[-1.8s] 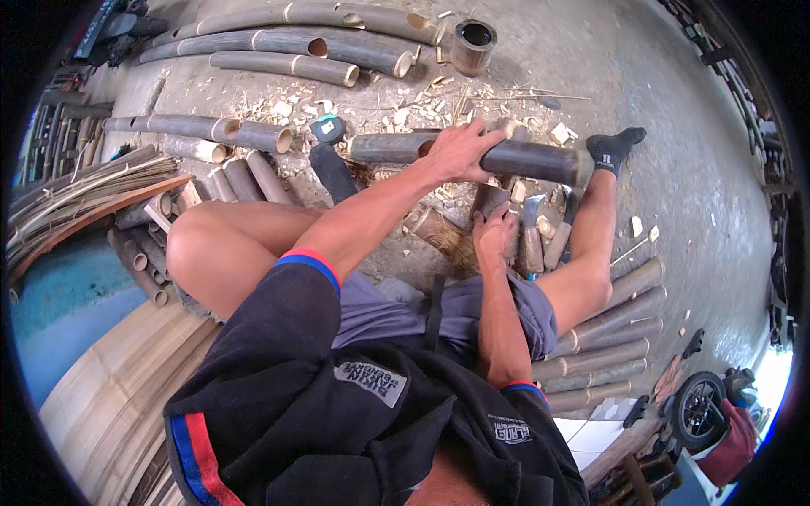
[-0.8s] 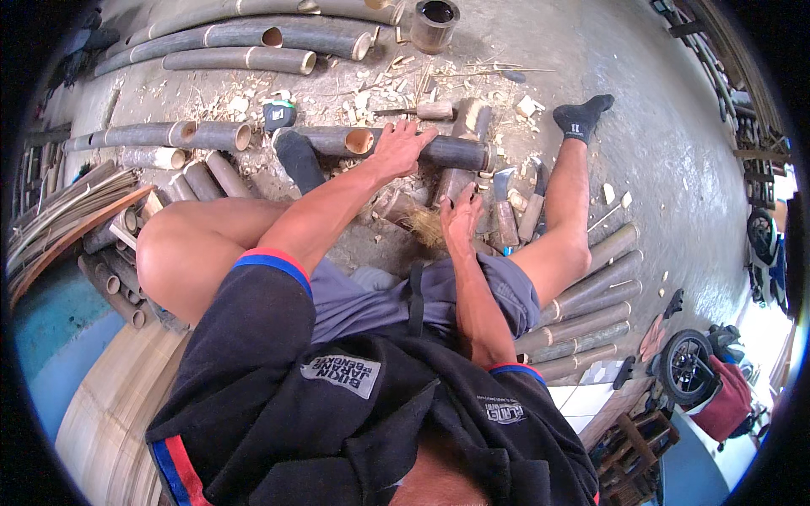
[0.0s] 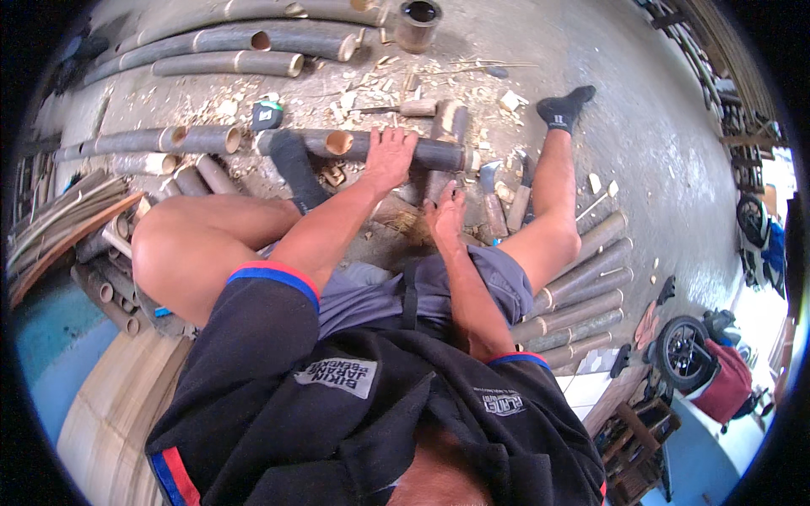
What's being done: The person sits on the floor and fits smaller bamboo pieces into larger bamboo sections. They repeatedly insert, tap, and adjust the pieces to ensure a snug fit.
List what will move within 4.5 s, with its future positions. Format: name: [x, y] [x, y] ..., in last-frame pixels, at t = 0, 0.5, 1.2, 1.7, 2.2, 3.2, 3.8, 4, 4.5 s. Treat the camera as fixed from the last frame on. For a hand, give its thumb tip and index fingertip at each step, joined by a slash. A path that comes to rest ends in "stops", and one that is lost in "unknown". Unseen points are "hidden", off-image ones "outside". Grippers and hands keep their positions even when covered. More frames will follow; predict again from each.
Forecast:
dark bamboo section with holes: [363, 145] [363, 145] [369, 144] [377, 145] [383, 149] [364, 145] stops
long brown bamboo pole: [576, 304] [576, 304] [576, 304] [576, 304] [569, 327] [534, 136] [442, 92] [440, 91] [427, 92]
wooden-handled carving knife: [494, 205] [494, 205] hidden hidden hidden hidden hidden hidden [470, 240]
left hand: [400, 164]/[412, 134] [392, 163]/[401, 134] [381, 155]/[395, 119] [390, 157]/[399, 117] [398, 166]/[403, 125] [454, 117]/[465, 71] [438, 102]/[448, 128] [444, 117]/[436, 123] [434, 122]/[413, 108]
right hand: [427, 201]/[455, 181] [418, 201]/[448, 181] [416, 195]/[426, 189] [585, 347]/[586, 351] [533, 335]/[530, 335] [636, 241]/[671, 216] [468, 219]/[484, 219] [473, 217]/[488, 217] [466, 249]/[480, 249]

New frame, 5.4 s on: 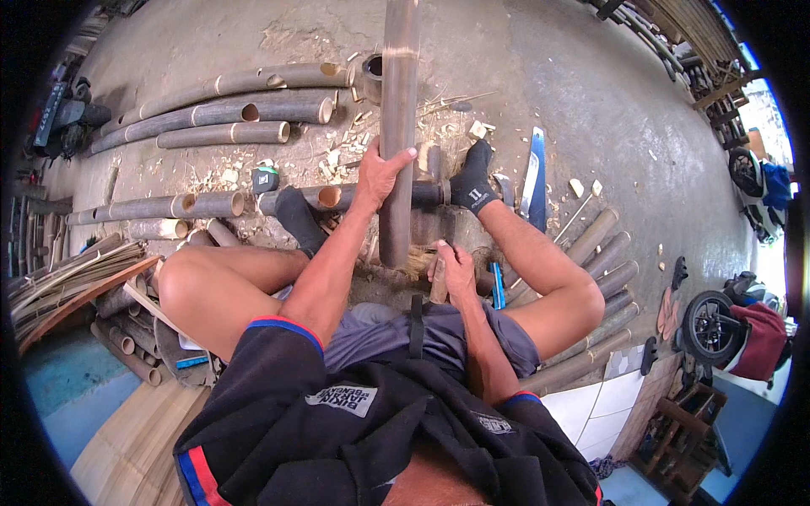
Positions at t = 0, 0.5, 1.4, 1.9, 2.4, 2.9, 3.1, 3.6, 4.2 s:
long brown bamboo pole: [397, 126] [403, 97] [410, 113] [414, 110] [371, 141] [341, 126] stops
frayed bamboo mallet: [418, 264] [418, 264] [418, 264] [418, 264] [418, 264] [418, 264] [418, 264] [425, 263] [500, 165]
wooden-handled carving knife: [443, 268] [443, 265] [439, 249] [437, 243] [430, 273] [445, 210] [428, 201] [339, 68] hidden
left hand: [414, 153]/[396, 140] [425, 102]/[402, 70] [436, 134]/[409, 110] [439, 129]/[414, 107] [351, 158]/[351, 133] [456, 198]/[454, 197] [443, 209]/[424, 203] [350, 58]/[346, 60] [364, 38]/[357, 43]
right hand: [440, 245]/[433, 246] [443, 245]/[435, 258] [433, 220]/[438, 231] [427, 226]/[433, 237] [419, 264]/[430, 268] [436, 234]/[435, 211] [443, 230]/[455, 202] [437, 288]/[451, 262] [522, 204]/[491, 198]

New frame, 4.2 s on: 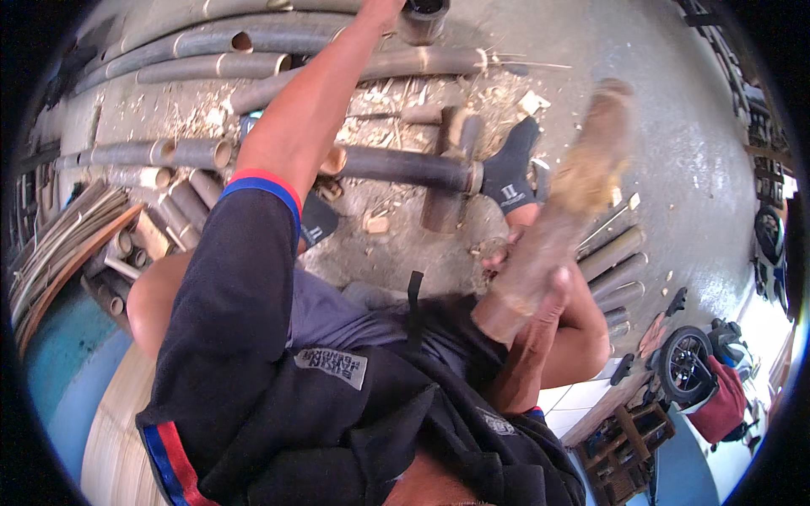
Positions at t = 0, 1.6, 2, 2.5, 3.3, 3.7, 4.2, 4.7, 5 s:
frayed bamboo mallet: [563, 213] [601, 281] [679, 329] [656, 333] [557, 285] [625, 284] [508, 236] [471, 245] [404, 172]
wooden-handled carving knife: hidden [503, 186] [501, 177] [499, 177] [495, 180] [487, 127] [360, 143] [369, 147] [367, 156]
left hand: outside [518, 200]/[511, 180] [516, 192]/[507, 174] [519, 196]/[511, 175] [502, 191]/[494, 175] [504, 130]/[487, 120] [360, 120]/[363, 123] [372, 131]/[369, 135] [374, 142]/[374, 148]
right hand: [569, 268]/[533, 226] [529, 315]/[574, 290] [628, 323]/[642, 297] [623, 312]/[627, 300] [602, 300]/[612, 279] [569, 323]/[599, 286] [478, 286]/[520, 243] [450, 298]/[497, 251] [420, 257]/[481, 160]

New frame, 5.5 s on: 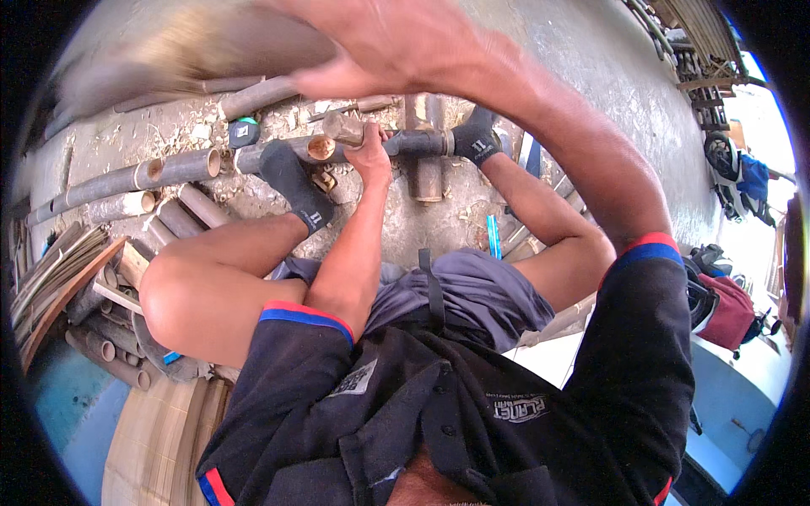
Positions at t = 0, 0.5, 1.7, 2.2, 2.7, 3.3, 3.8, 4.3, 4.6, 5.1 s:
frayed bamboo mallet: [215, 44] [190, 25] [383, 115] [617, 190] [552, 196] [564, 189] [604, 202] [526, 190] [512, 194] [489, 160]
wooden-handled carving knife: [363, 135] [379, 136] [384, 151] [487, 168] [476, 146] [474, 153] [471, 151] [466, 157] [454, 159] [360, 123]
left hand: [373, 121]/[376, 131] [372, 126]/[376, 136] [398, 128]/[386, 120] [497, 177]/[492, 154] [489, 156]/[485, 138] [489, 164]/[481, 145] [486, 163]/[477, 146] [475, 163]/[469, 149] [469, 162]/[461, 146] [371, 107]/[367, 111]
right hand: [313, 96]/[279, 9] [295, 82]/[254, 13] [452, 146]/[429, 89] [555, 231]/[582, 209] [519, 239]/[545, 213] [529, 234]/[558, 207] [546, 204]/[567, 200] [519, 208]/[543, 194] [507, 217]/[524, 195] [484, 202]/[507, 152]

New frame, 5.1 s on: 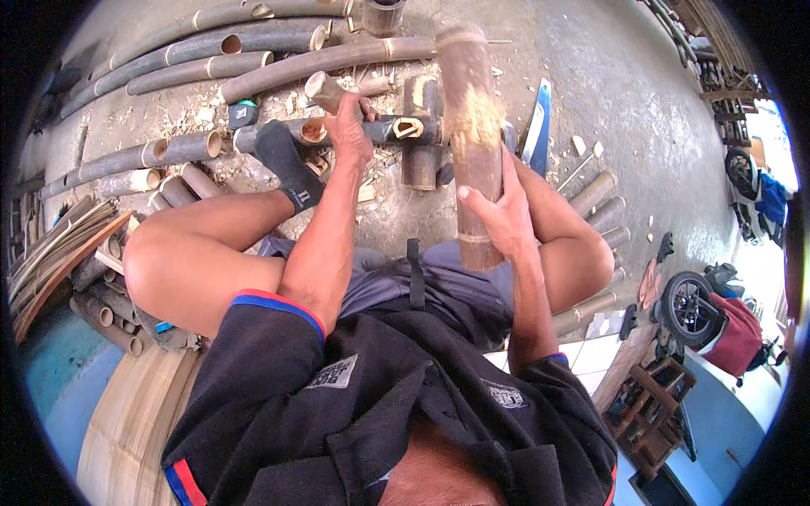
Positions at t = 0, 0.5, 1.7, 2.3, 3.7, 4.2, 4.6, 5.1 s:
frayed bamboo mallet: [475, 145] [418, 87] [318, 92] [557, 105] [507, 172] [585, 202] [550, 198] [485, 136]
wooden-handled carving knife: [348, 108] [352, 118] [361, 135] [483, 160] [457, 139] [459, 138] [460, 141] [342, 87]
left hand: [360, 92]/[357, 96] [365, 105]/[364, 114] [363, 121]/[368, 127] [495, 164]/[486, 141] [473, 148]/[467, 132] [472, 146]/[464, 132] [472, 147]/[462, 133] [359, 76]/[347, 74]
right hand: [465, 190]/[496, 139] [422, 150]/[448, 63] [380, 122]/[327, 70] [513, 159]/[563, 113] [475, 205]/[526, 186] [513, 204]/[544, 198] [503, 202]/[524, 195] [473, 163]/[496, 133]

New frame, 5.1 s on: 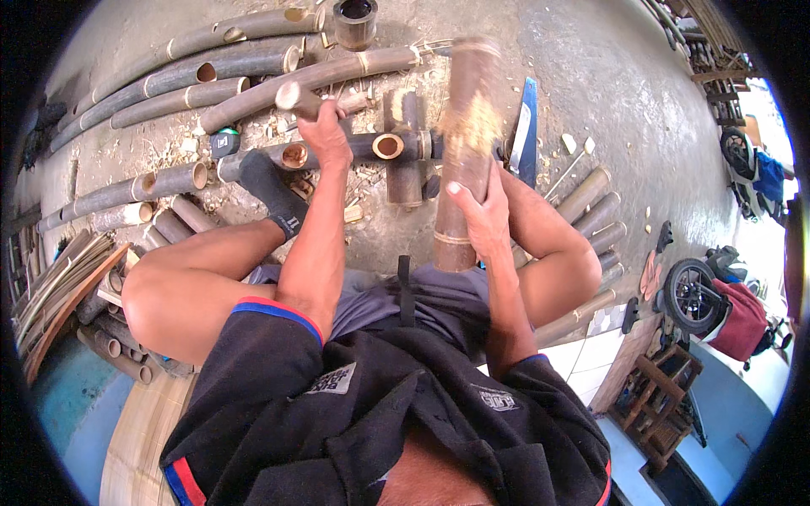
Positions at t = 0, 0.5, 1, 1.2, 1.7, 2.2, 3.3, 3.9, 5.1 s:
frayed bamboo mallet: [467, 152] [365, 67] [507, 98] [512, 127] [551, 129] stops
wooden-handled carving knife: [319, 110] [340, 136] [306, 113] [308, 111] [466, 128] [393, 40] [416, 195] [399, 194] [388, 191]
left hand: [334, 98]/[323, 95] [352, 128]/[357, 132] [309, 100]/[314, 103] [317, 100]/[310, 100] [477, 157]/[466, 100] [366, 172]/[359, 134] [369, 170]/[362, 134] [408, 166]/[379, 140] [389, 168]/[372, 141]
right hand: [454, 185]/[479, 148] [384, 141]/[394, 53] [507, 132]/[525, 96] [512, 158]/[532, 131] [476, 120]/[445, 111] [377, 30]/[382, 29] [399, 189]/[406, 179] [384, 189]/[389, 185] [373, 177]/[375, 181]

